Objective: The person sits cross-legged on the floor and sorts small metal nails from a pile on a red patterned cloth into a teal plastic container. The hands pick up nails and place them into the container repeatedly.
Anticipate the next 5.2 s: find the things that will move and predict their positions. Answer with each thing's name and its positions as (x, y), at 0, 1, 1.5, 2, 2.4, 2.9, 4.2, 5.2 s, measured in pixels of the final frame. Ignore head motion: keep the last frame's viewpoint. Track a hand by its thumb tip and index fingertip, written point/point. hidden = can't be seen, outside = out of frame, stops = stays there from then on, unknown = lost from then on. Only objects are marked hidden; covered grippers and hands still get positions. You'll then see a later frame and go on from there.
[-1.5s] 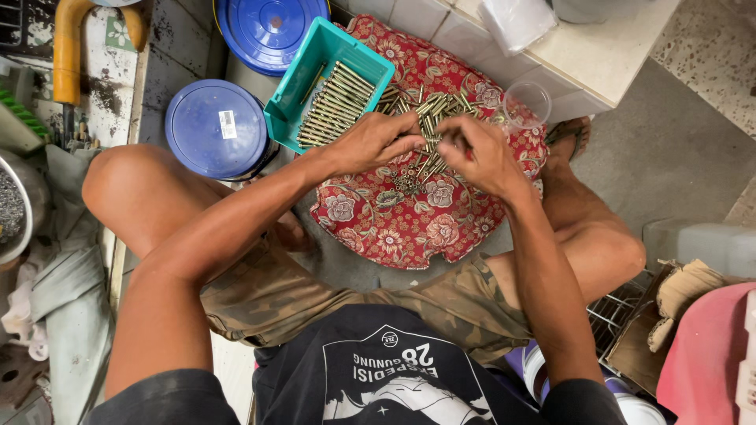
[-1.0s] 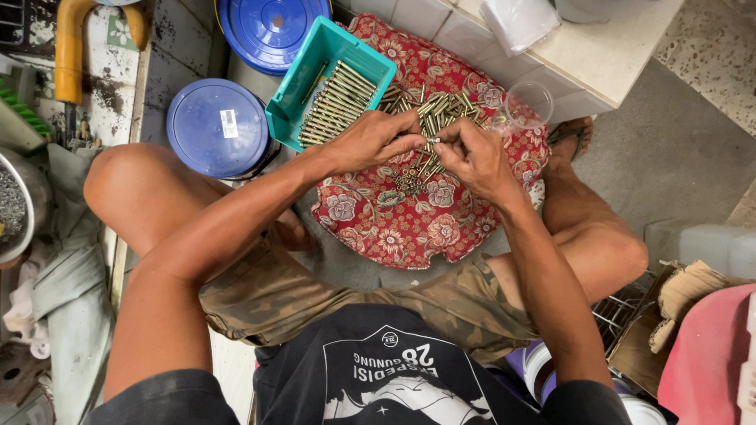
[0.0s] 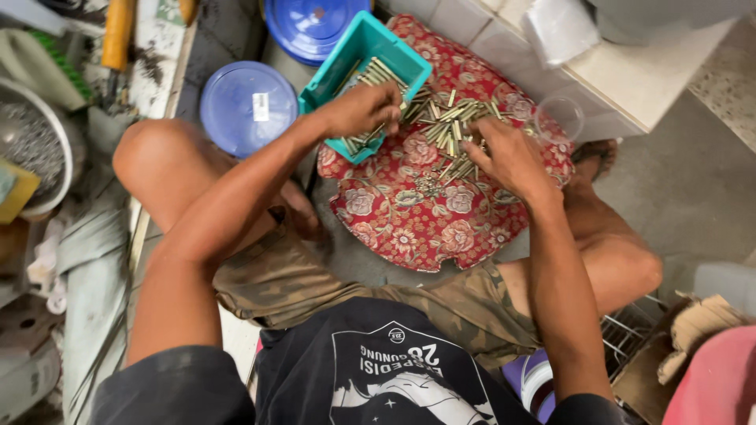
brass-colored anchor bolt: (396, 107) (347, 121) hidden hidden hidden hidden hidden hidden
left hand: (402, 114)/(399, 114) (346, 114)/(339, 111) (325, 135)/(333, 130) (330, 133)/(336, 129) (349, 139)/(359, 115) (346, 154)/(383, 106) (337, 116)/(390, 99) (350, 119)/(379, 82)
right hand: (466, 147)/(469, 133) (460, 156)/(463, 148) (457, 156)/(458, 149) (452, 157)/(454, 151) (455, 158)/(458, 151) (454, 163)/(458, 155) (464, 147)/(468, 149) (452, 125)/(456, 114)

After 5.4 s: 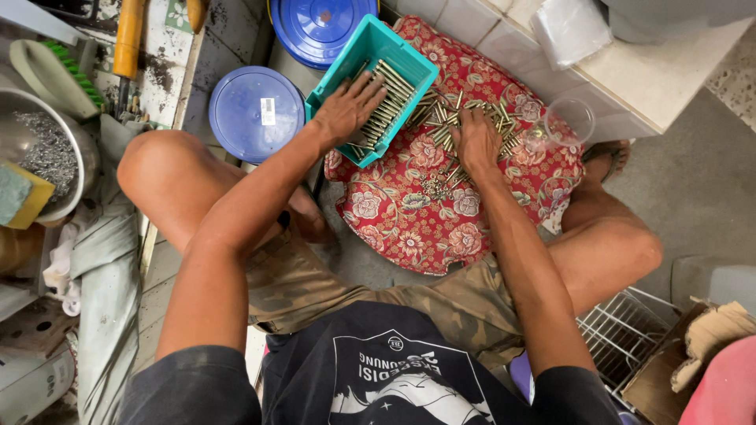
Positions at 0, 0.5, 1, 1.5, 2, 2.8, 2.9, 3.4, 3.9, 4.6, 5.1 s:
brass-colored anchor bolt: hidden (464, 117) (463, 113) (459, 118) (455, 121) (440, 121) (441, 120) (442, 125) (441, 134) (445, 119) (443, 123)
left hand: (354, 131)/(389, 88) (354, 125)/(394, 93) (363, 148)/(394, 96) (371, 106)/(392, 81) (445, 135)/(443, 136) (439, 126)/(441, 132) (441, 126)/(443, 134) (435, 134)/(442, 139) (430, 142)/(435, 148) (455, 126)/(455, 117) (455, 131)/(456, 113)
right hand: (450, 129)/(462, 118) (464, 122)/(467, 122) (470, 113)/(475, 112) (469, 115)/(471, 109) (477, 103)/(481, 100) (457, 171)/(451, 166) (455, 171)/(447, 167) (465, 136)/(467, 127) (476, 125)/(474, 115) (470, 117)/(474, 113) (473, 115)/(478, 113)

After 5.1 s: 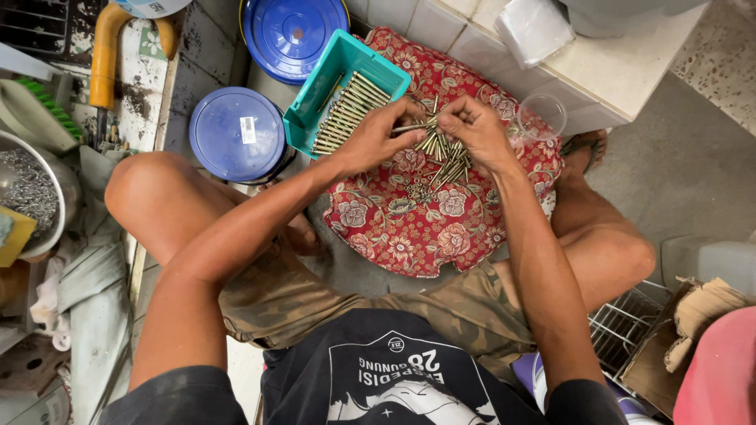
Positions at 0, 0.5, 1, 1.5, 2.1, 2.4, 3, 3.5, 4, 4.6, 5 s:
brass-colored anchor bolt: (412, 128) (411, 122) (415, 113) (411, 116) (415, 111) (420, 105) (426, 104) (426, 104) (422, 119) (426, 99) (424, 93)
left hand: (423, 134)/(423, 117) (419, 122)/(420, 120) (419, 122)/(416, 115) (415, 121)/(411, 116) (421, 115)/(420, 111) (416, 107)/(415, 106) (417, 111)/(416, 109) (417, 113)/(415, 110) (431, 126)/(430, 110) (415, 96)/(412, 108) (411, 97)/(412, 97)
right hand: (441, 117)/(445, 115) (433, 159)/(438, 147) (439, 160)/(433, 150) (433, 150)/(436, 136) (471, 102)/(481, 87) (480, 96)/(489, 87) (483, 93)/(492, 80) (480, 97)/(490, 84) (440, 116)/(448, 106) (433, 176)/(434, 169) (417, 186)/(417, 178)

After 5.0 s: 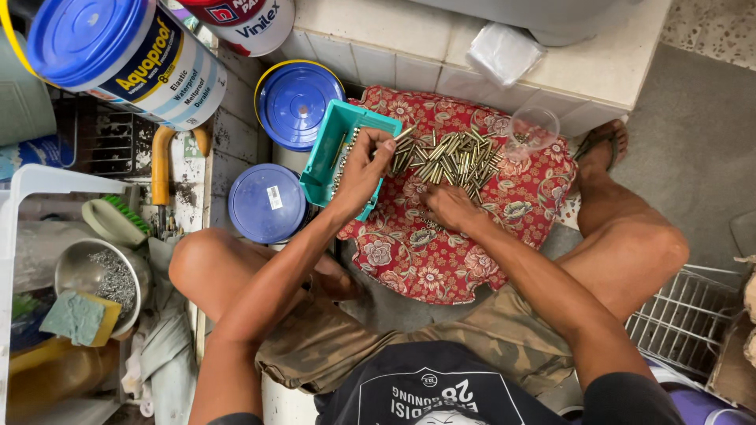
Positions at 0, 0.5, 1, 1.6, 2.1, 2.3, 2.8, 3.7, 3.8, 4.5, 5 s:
brass-colored anchor bolt: (400, 137) (403, 141) (414, 147) (414, 149) (414, 150) (415, 153) (410, 148) (414, 146) (413, 143) (420, 151) (419, 152)
left hand: (390, 143)/(392, 142) (393, 146)/(396, 148) (399, 153)/(401, 151) (400, 153)/(403, 152) (401, 156)/(410, 149) (406, 155)/(410, 152) (406, 148)/(410, 153) (404, 148)/(407, 153) (403, 147)/(406, 150) (408, 154)/(410, 153) (409, 157)/(409, 155)
right hand: (429, 216)/(428, 208) (425, 214)/(425, 209) (439, 137)/(436, 135) (433, 147)/(434, 131) (428, 151)/(427, 137) (425, 156)/(425, 141) (430, 212)/(431, 205) (418, 175)/(414, 167) (431, 152)/(431, 136) (436, 150)/(437, 136) (436, 154)/(436, 141)

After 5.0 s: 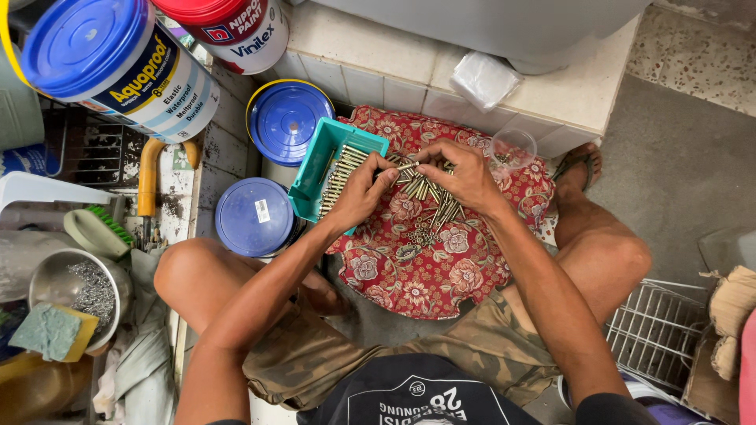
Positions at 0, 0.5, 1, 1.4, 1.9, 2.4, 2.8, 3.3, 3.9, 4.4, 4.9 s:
right hand: (420, 169)/(420, 158) (420, 168)/(418, 159) (423, 171)/(419, 161) (422, 168)/(422, 165) (423, 174)/(422, 162) (425, 172)/(425, 156) (425, 166)/(427, 175) (421, 172)/(422, 164) (421, 169)/(421, 163) stops

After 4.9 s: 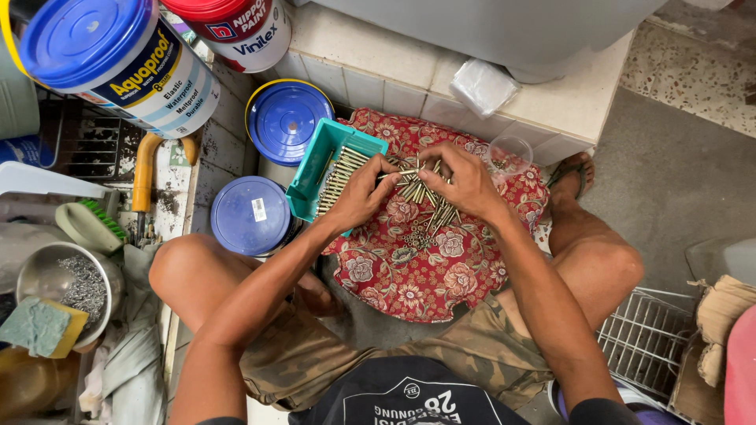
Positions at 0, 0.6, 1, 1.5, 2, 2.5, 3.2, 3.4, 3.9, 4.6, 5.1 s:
brass-colored anchor bolt: (403, 172) (394, 161) (354, 136) (352, 154) hidden hidden hidden hidden hidden hidden hidden
brass-colored anchor bolt: hidden hidden hidden hidden hidden hidden hidden hidden hidden (430, 160) (397, 167)
left hand: (398, 176)/(396, 171) (387, 166)/(390, 161) (346, 139)/(352, 133) (338, 152)/(337, 149) (348, 155)/(352, 153) (334, 158)/(341, 147) (350, 169)/(360, 155) (350, 171)/(361, 156) (358, 166)/(367, 157) (401, 183)/(405, 167) (391, 173)/(396, 176)
right hand: (423, 173)/(422, 160) (425, 169)/(427, 165) (427, 171)/(430, 165) (434, 177)/(437, 173) (431, 177)/(435, 173) (427, 178)/(431, 174) (439, 183)/(438, 181) (434, 191)/(430, 185) (429, 193)/(423, 175) (440, 151)/(448, 146) (444, 158)/(445, 156)

